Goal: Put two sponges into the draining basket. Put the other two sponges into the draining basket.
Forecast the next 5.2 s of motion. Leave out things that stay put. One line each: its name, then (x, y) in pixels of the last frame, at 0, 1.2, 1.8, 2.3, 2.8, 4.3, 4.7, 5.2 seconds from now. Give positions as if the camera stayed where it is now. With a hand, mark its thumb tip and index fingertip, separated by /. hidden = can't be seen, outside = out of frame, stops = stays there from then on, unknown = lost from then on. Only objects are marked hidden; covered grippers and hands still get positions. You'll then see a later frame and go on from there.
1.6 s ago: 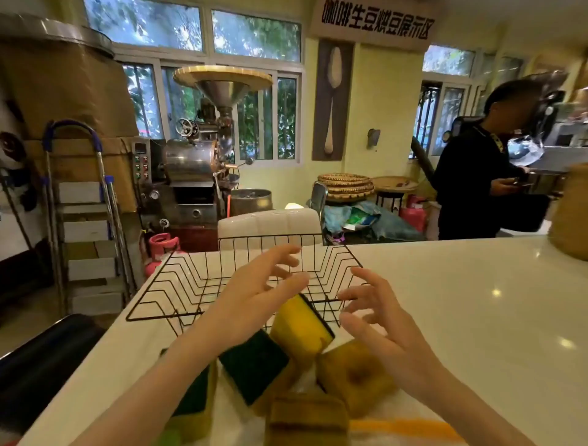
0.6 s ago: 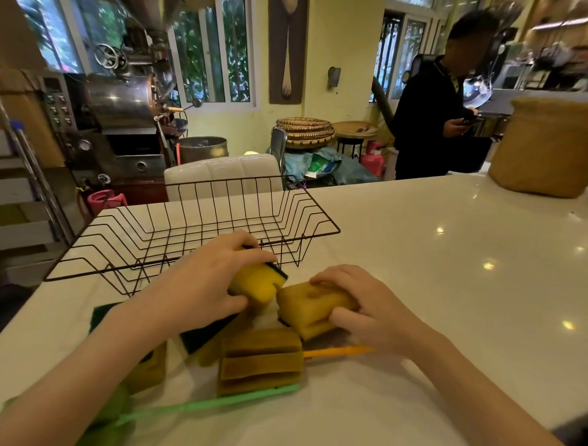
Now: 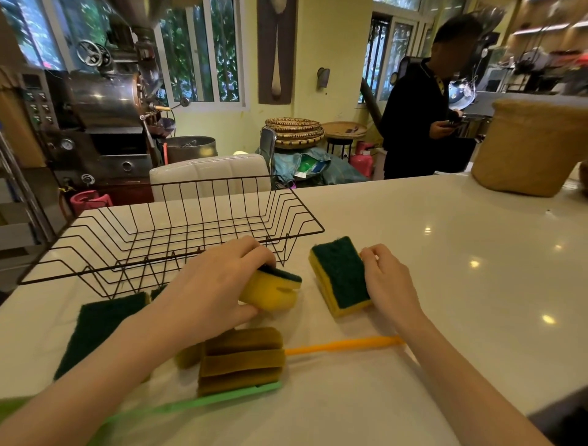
yellow sponge with dark green scouring top: (271, 287) (295, 301) (272, 192) (221, 216) (225, 224) (214, 218) stops
yellow sponge with green scouring top: (340, 276) (351, 298) (338, 189) (266, 176) (256, 201) (252, 213) stops
yellow sponge with green scouring top: (99, 336) (99, 336) (99, 336) (99, 336) (99, 336) (99, 336) (125, 338) (124, 339)
yellow sponge with green scouring top: (182, 340) (182, 340) (182, 340) (182, 340) (182, 340) (182, 340) (199, 315) (198, 316)
left hand: (267, 307)/(282, 263) (311, 318)/(310, 284) (279, 207)/(280, 171) (230, 226)/(230, 201) (235, 229)/(231, 208) (160, 307)/(156, 203) (136, 367)/(147, 294) (127, 374)/(143, 305)
right hand: (366, 245)/(359, 254) (348, 314)/(329, 272) (342, 208)/(322, 163) (271, 193)/(256, 158) (260, 213)/(241, 188) (144, 294)/(134, 178) (165, 350)/(142, 295) (184, 346)/(157, 302)

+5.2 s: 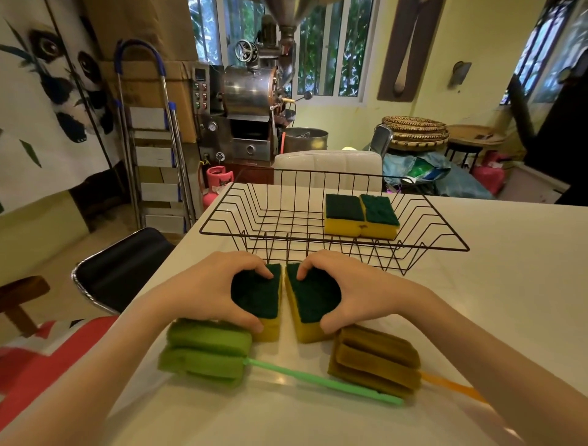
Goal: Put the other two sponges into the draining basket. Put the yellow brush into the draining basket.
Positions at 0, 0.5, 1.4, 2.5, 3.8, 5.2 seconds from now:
yellow sponge with green scouring top: (257, 300) (260, 260) (278, 209) (271, 216) (272, 204) (272, 204)
yellow sponge with green scouring top: (313, 300) (334, 265) (325, 178) (307, 213) stops
yellow sponge brush with orange handle: (409, 372) (409, 372) (409, 372) (409, 372) (409, 372) (344, 209)
left hand: (267, 333)/(284, 278) (267, 287)/(287, 220) (285, 214)/(294, 186) (279, 219)/(284, 200) (384, 349)/(412, 261) (319, 219)/(344, 180)
right hand: (312, 326)/(292, 278) (345, 290)/(319, 235) (327, 190)/(326, 156) (298, 219)/(293, 195) (398, 307)/(400, 229) (386, 224)/(375, 213)

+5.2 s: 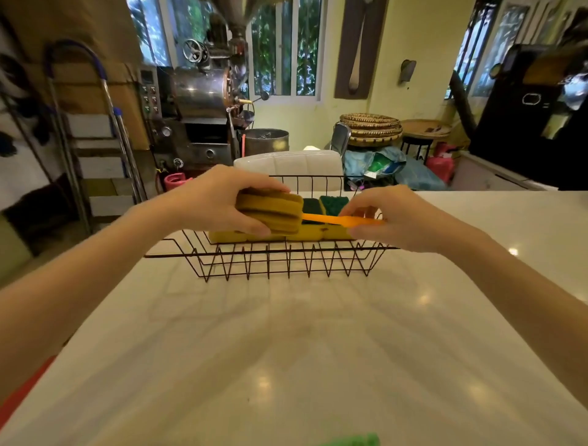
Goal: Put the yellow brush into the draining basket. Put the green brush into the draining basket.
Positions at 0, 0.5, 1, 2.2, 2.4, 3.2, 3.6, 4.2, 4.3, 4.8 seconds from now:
yellow sponge brush with orange handle: (299, 216) (256, 236) (254, 245) (257, 250) stops
green sponge brush with green handle: (354, 441) (354, 441) (354, 441) (354, 441) (354, 441) (221, 362) (260, 274) (370, 157) (369, 163) (342, 200)
left hand: (273, 228)/(296, 185) (238, 243)/(245, 215) (232, 250)/(241, 225) (157, 444)/(200, 296) outside/(203, 365) (206, 408)/(235, 342) (252, 290)/(276, 246) (319, 212)/(332, 225) (318, 235)/(329, 229) (265, 223)/(279, 212)
right hand: (342, 228)/(332, 217) (293, 235)/(288, 233) (286, 246)/(286, 247) outside/(178, 337) outside/(195, 395) (291, 368)/(269, 359) (309, 286)/(296, 281) (336, 202)/(334, 192) (334, 205)/(334, 195) (363, 183)/(351, 154)

